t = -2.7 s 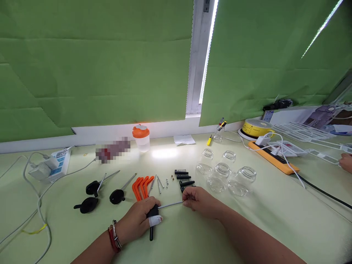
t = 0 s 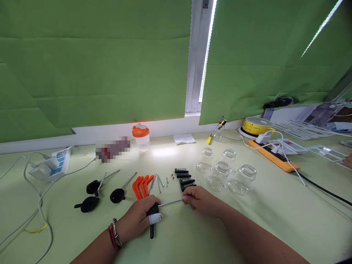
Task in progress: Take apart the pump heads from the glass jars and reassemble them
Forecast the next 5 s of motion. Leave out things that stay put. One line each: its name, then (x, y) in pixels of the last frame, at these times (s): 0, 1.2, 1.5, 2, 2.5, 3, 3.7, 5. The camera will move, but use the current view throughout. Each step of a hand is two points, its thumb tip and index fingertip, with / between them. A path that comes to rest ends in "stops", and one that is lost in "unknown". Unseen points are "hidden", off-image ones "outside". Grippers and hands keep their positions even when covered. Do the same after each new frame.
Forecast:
black pump head with metal rod: (154, 210) (154, 210) (154, 210) (154, 211) (138, 200) (105, 189) (106, 196) (106, 196)
black pump head with metal rod: (90, 204) (90, 204) (90, 204) (90, 204) (90, 204) (91, 204) (92, 205) (104, 221)
left hand: (161, 215)/(161, 209) (160, 214)/(161, 209) (160, 215)/(161, 209) (160, 216)/(161, 209) (144, 199)/(146, 189) (108, 189)/(107, 189) (93, 184)/(88, 191) (94, 232)/(111, 210)

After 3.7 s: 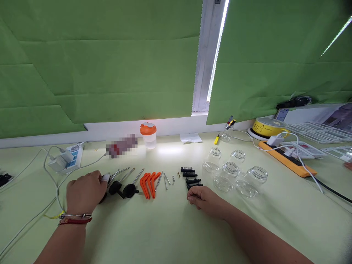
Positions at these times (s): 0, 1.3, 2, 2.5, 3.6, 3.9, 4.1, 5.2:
black pump head with metal rod: (103, 197) (115, 212) (151, 212) (152, 212) (153, 217) (156, 217) (156, 218) (155, 212)
small metal nut: (179, 176) (179, 176) (179, 176) (179, 176) hidden hidden hidden (189, 196)
left hand: (104, 177)/(100, 183) (105, 221)/(120, 202) (138, 220)/(163, 208) (141, 225)/(163, 208) (151, 218)/(160, 210) (151, 219)/(163, 207) (152, 225)/(165, 208) (162, 217)/(164, 211)
right hand: (190, 198)/(191, 203) (190, 198)/(190, 202) (185, 191)/(181, 187) (181, 191)/(184, 194) (193, 200)/(191, 202) (193, 204)/(190, 205) (193, 204)/(193, 207) (191, 199)/(190, 199)

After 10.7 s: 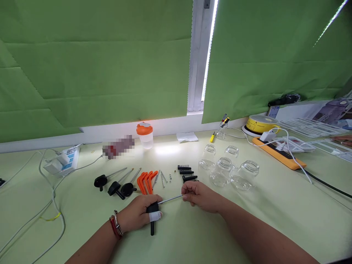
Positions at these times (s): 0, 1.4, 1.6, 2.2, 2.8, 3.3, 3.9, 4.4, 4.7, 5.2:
black pump head with metal rod: (153, 208) (154, 205) (154, 203) (154, 200) stops
left hand: (162, 215)/(164, 207) (160, 212)/(159, 202) (161, 210)/(158, 201) (160, 205)/(159, 201) stops
right hand: (184, 197)/(184, 197) (184, 195)/(185, 198) (184, 192)/(186, 199) (184, 191)/(183, 191) (185, 190)/(186, 195) (184, 188)/(186, 198) (185, 192)/(184, 193) (184, 189)/(185, 197) (184, 188)/(186, 198) (184, 194)/(184, 193)

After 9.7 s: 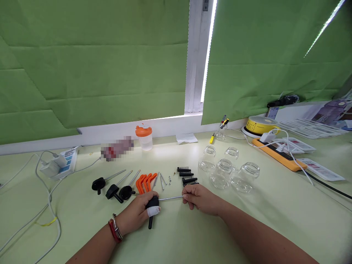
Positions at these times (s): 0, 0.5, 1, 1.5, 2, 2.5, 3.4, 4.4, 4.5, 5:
black pump head with metal rod: (153, 202) (153, 202) (153, 202) (153, 202) (144, 197) (100, 182) (103, 185) (103, 187) stops
left hand: (160, 207)/(160, 204) (160, 208)/(159, 204) (160, 207)/(159, 204) (159, 208)/(159, 205) (148, 198)/(149, 189) (102, 181)/(103, 178) (102, 188)/(106, 182) (98, 184)/(103, 183) (98, 184)/(103, 183) (100, 184)/(104, 180)

